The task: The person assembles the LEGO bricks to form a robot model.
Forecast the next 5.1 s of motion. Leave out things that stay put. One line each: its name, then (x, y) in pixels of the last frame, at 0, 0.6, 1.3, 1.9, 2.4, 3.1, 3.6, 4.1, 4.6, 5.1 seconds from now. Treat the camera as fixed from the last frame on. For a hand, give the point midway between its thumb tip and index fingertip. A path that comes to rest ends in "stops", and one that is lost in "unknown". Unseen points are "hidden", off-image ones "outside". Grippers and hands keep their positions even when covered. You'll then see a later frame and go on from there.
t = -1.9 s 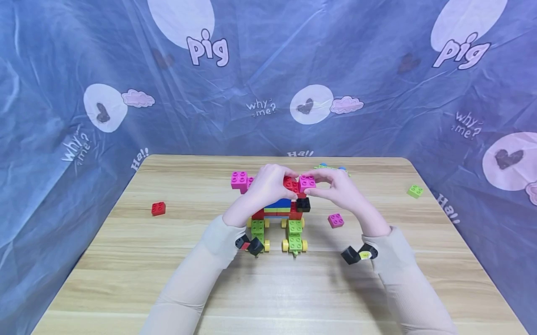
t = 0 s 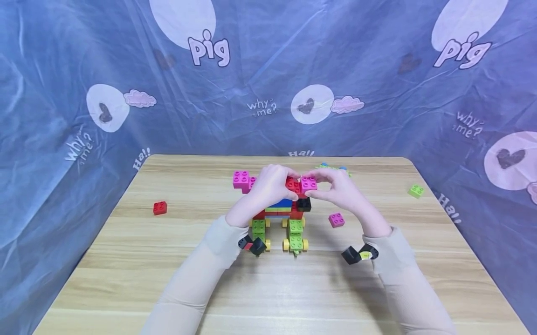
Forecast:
pink square brick: (336, 220) (336, 220) (336, 220) (336, 220) (336, 220) (336, 220) (335, 219) (335, 219) (333, 210) (329, 192)
left hand: (306, 187) (306, 187) (307, 185) (311, 182) (315, 179) (315, 183) stops
right hand: (311, 185) (312, 184) (329, 182) (343, 194) (345, 206) (343, 216) (341, 222) (341, 223) (337, 212) (333, 193)

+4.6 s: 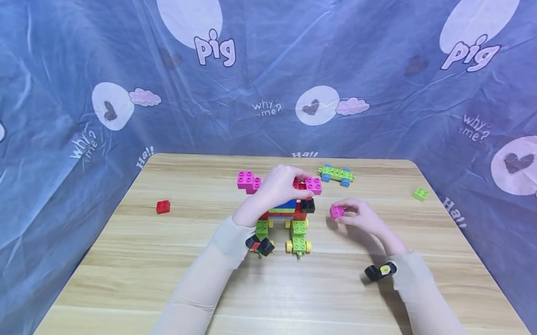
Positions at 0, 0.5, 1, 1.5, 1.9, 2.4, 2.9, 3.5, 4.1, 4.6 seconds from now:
pink square brick: (337, 212) (334, 194) (331, 177) (326, 177) (324, 178) stops
right hand: (341, 214) (338, 195) (334, 178) (330, 177) (329, 179) (326, 180) stops

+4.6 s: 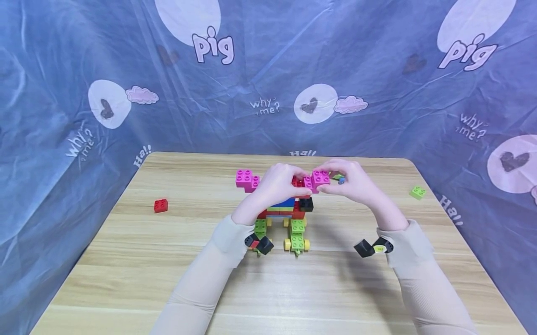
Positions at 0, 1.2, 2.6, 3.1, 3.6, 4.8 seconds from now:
left hand: (317, 184) (318, 183) (201, 164) (171, 177) (166, 193) (165, 205)

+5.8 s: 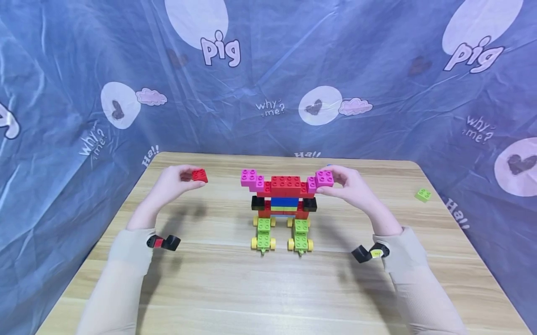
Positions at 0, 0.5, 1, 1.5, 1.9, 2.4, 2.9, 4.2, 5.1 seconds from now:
red square brick: (199, 176) (232, 161) (275, 165) (285, 164) (289, 165) (288, 171) (288, 174) stops
left hand: (205, 176) (241, 162) (285, 166) (296, 165) (298, 165) (297, 172) (294, 174) (290, 175) (290, 177)
right hand: (324, 182) (324, 182) (321, 177) (315, 167) (306, 166) (299, 171) (300, 173) (297, 176) (296, 178)

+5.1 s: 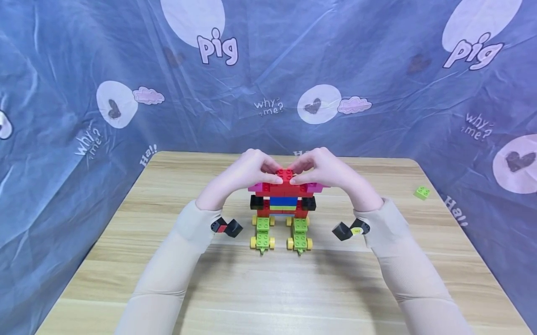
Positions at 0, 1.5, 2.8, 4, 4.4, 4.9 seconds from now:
right hand: (295, 177) (296, 177) (300, 168) (382, 170) (402, 177) (425, 184)

